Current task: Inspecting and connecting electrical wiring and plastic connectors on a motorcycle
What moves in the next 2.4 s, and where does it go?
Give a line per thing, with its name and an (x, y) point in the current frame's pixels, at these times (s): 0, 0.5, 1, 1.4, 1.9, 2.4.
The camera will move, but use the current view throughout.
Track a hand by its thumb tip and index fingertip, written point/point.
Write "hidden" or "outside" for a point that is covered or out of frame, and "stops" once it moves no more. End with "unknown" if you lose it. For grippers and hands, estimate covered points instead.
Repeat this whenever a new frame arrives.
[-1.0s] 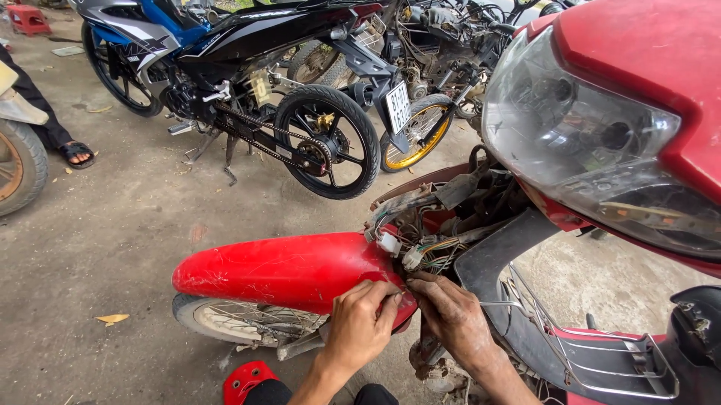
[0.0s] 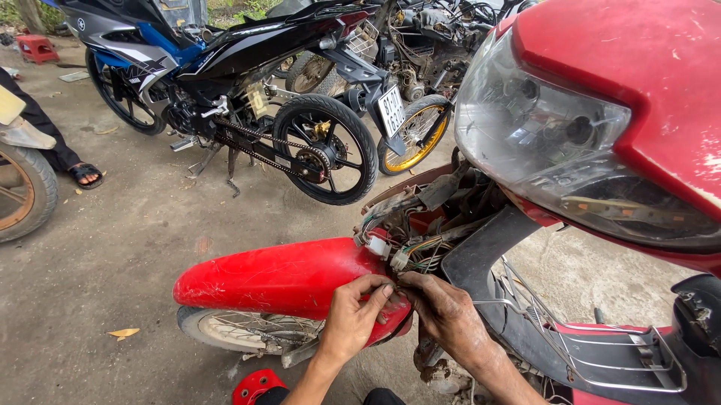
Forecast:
left hand: (391, 289)/(396, 288) (397, 294)/(399, 283) (397, 288)/(400, 285) (396, 289)/(400, 283) (388, 284)/(387, 276) (390, 284)/(395, 281)
right hand: (405, 297)/(403, 277) (408, 295)/(405, 270) (407, 292)/(404, 266) (408, 293)/(410, 273) (408, 288)/(419, 275) (403, 292)/(412, 278)

